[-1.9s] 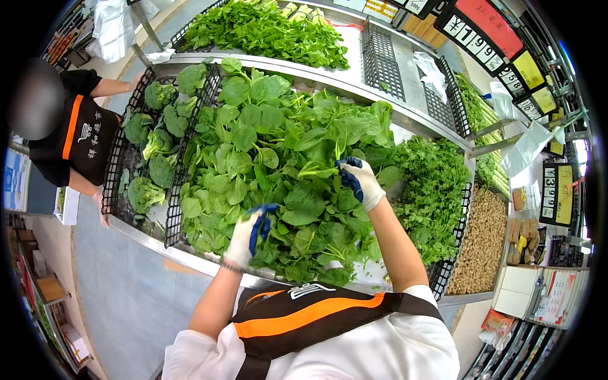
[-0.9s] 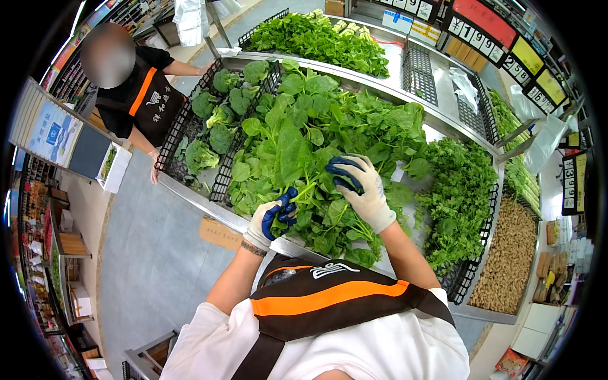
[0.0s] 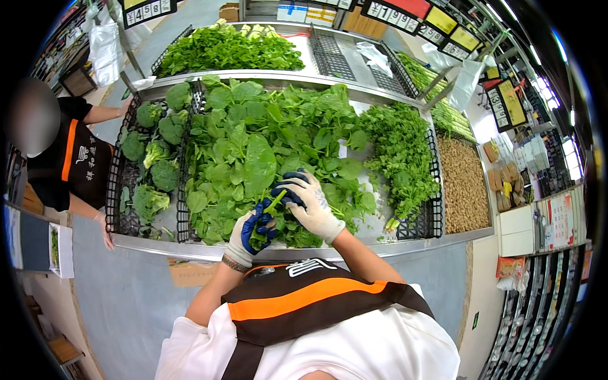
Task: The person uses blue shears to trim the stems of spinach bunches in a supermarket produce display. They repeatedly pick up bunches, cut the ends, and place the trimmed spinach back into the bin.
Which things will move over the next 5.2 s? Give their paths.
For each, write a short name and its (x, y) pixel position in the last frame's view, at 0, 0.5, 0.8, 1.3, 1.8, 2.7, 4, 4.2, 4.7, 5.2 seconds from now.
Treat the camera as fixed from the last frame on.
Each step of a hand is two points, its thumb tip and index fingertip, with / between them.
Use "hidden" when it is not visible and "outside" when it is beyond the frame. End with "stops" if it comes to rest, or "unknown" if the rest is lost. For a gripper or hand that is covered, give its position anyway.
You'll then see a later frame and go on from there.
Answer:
handful of spinach stem trimmings: (258, 237) (282, 226) hidden hidden hidden hidden (252, 240) (252, 220) (282, 221) (252, 261)
spinach sprig with a long leaf: (261, 174) (269, 166) (274, 169) (272, 168) (269, 178) (283, 182) hidden hidden hidden hidden
left hand: (258, 206)/(271, 204) (276, 200)/(286, 196) (294, 211)/(292, 203) (291, 214)/(290, 203) (275, 215)/(276, 206) (286, 223)/(279, 212) (245, 224)/(250, 221) (251, 202)/(252, 194) (281, 198)/(285, 190) (243, 243)/(247, 233)
right hand: (288, 204)/(280, 188) (304, 187)/(304, 175) (308, 187)/(307, 173) (293, 185)/(288, 177) (320, 139)/(325, 110) (301, 209)/(297, 208) (281, 107)/(281, 100) (297, 95)/(296, 91) (302, 185)/(290, 172) (316, 140)/(303, 136)

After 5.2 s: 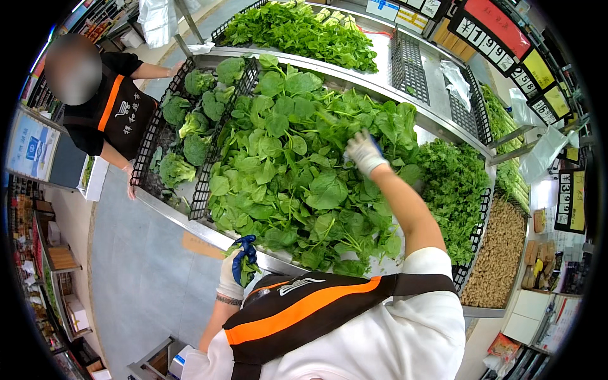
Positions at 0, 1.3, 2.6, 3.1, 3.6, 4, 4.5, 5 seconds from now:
handful of spinach stem trimmings: (245, 267) hidden (268, 256) (255, 265) (241, 274) (246, 285) (249, 274) (245, 279)
loose bunch of spinach: hidden hidden hidden hidden (327, 191) (327, 191) (391, 187) (427, 216)
left hand: (243, 248)/(252, 238) (263, 232)/(271, 228) (265, 237)/(275, 235) (254, 240)/(263, 237) (238, 251)/(248, 246) (242, 262)/(252, 257) (247, 250)/(257, 245) (242, 255)/(250, 249)
right hand: (362, 159)/(351, 149) (363, 226)/(359, 224) (369, 224)/(365, 223) (378, 248)/(373, 245) (340, 257)/(355, 222) (315, 228)/(314, 198) (401, 171)/(409, 151) (419, 210)/(424, 204)

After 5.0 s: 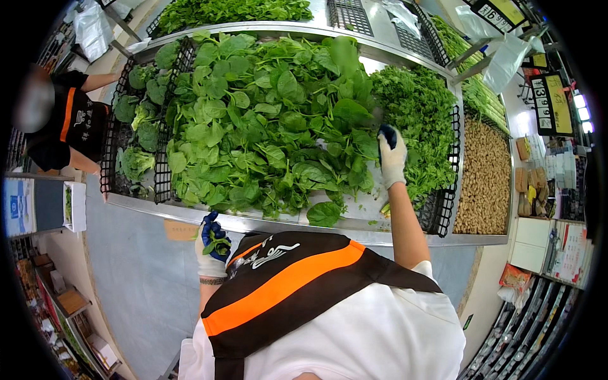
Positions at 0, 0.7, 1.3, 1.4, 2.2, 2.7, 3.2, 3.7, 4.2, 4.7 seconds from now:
handful of spinach stem trimmings: (217, 245) (216, 236) (223, 226) (223, 228) (253, 215) (254, 215) (264, 211) (210, 185) (208, 190) (237, 191)
branching spinach sprig: hidden (335, 104) (332, 106) (335, 111) (323, 133) (303, 111) (278, 121) (243, 137) (237, 138) (263, 145)
left hand: (207, 220)/(215, 213) (209, 212)/(219, 204) (219, 199)/(229, 195) (218, 200)/(229, 196) (257, 190)/(261, 185) (259, 187)/(262, 183) (268, 186)/(275, 180) (222, 177)/(212, 167) (216, 174)/(221, 174) (252, 183)/(246, 172)
right hand: (381, 135)/(386, 128) (328, 113)/(334, 116) (335, 133)/(333, 129) (338, 137)/(337, 126) (318, 156)/(318, 143) (307, 157)/(305, 138) (280, 178)/(281, 155) (310, 178)/(309, 157) (325, 172)/(325, 155) (266, 168)/(259, 165)

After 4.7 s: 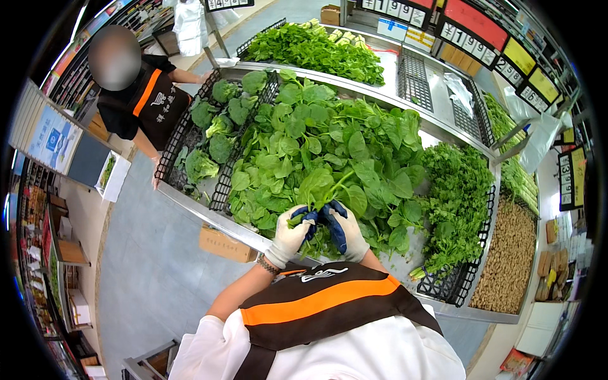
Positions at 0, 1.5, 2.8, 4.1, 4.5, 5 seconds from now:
handful of spinach stem trimmings: (296, 222) (282, 252) (267, 260) (295, 254) (283, 248) (271, 250)
thin spinach sprig with a round leaf: hidden hidden (360, 213) (331, 235) (315, 224) (331, 217)
left hand: (312, 219)/(308, 209) (279, 234)/(285, 237) (269, 237)/(280, 239) (313, 238)/(316, 232) (296, 226)/(300, 221) (279, 219)/(291, 228)
right hand: (327, 210)/(321, 206) (326, 239)/(320, 213) (354, 225)/(364, 218) (359, 211)/(354, 190) (343, 200)/(330, 198) (330, 203)/(324, 206)

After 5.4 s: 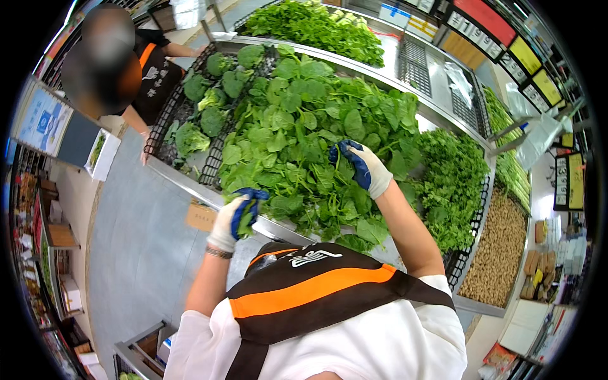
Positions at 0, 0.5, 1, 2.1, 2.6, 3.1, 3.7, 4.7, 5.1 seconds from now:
handful of spinach stem trimmings: (245, 221) (260, 183) hidden (280, 221) (262, 231) (266, 216) (272, 207) (275, 212) (264, 210)
thin spinach sprig with a round leaf: (331, 169) (296, 165) hidden hidden hidden hidden hidden hidden hidden
leafy bunch of spinach: hidden hidden hidden (355, 124) (355, 124) (355, 124) (382, 82) (341, 39) (341, 39)
left hand: (246, 194)/(259, 198) (278, 185)/(279, 176) (294, 196)/(285, 181) (287, 206)/(285, 199) (263, 207)/(273, 202) (265, 196)/(274, 193) (273, 185)/(283, 186) (273, 190)/(282, 191) (264, 193)/(272, 192)
right hand: (344, 146)/(336, 147) (327, 150)/(330, 138) (297, 183)/(292, 165) (335, 182)/(343, 169) (351, 155)/(360, 142) (357, 127)/(361, 109) (401, 101)/(403, 86) (321, 113)/(314, 85) (334, 81)/(336, 67)

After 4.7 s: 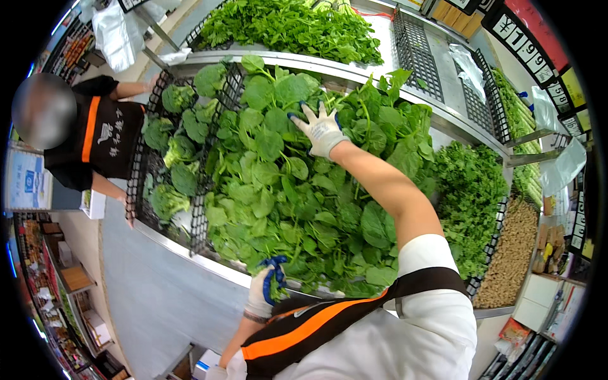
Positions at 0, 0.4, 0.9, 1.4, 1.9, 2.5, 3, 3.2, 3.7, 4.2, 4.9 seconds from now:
handful of spinach stem trimmings: (276, 288) (265, 283) (268, 282) (262, 279) (258, 274) (271, 275) (268, 273) (266, 279) (262, 273) (285, 245) (246, 295)
broad-leaved spinach bunch: (295, 92) (290, 92) (292, 96) (299, 96) (295, 114) (296, 125) (295, 133) stops
left hand: (270, 266)/(281, 260) (261, 264)/(270, 258) (263, 261)/(273, 255) (255, 259)/(267, 253) (251, 254)/(263, 248) (265, 252)/(278, 248) (261, 252)/(275, 249) (258, 253)/(267, 252) (255, 251)/(267, 243) (270, 219)/(282, 210) (239, 273)/(244, 258)
right hand: (310, 149)/(295, 113) (320, 104)/(320, 81) (366, 91)/(371, 71) (306, 86)/(321, 83) (303, 105)/(302, 95) (347, 134)/(337, 100) (341, 139)/(338, 120) (352, 105)/(349, 89) (362, 88)/(361, 74) (303, 233)/(296, 222) (346, 261)/(353, 233)

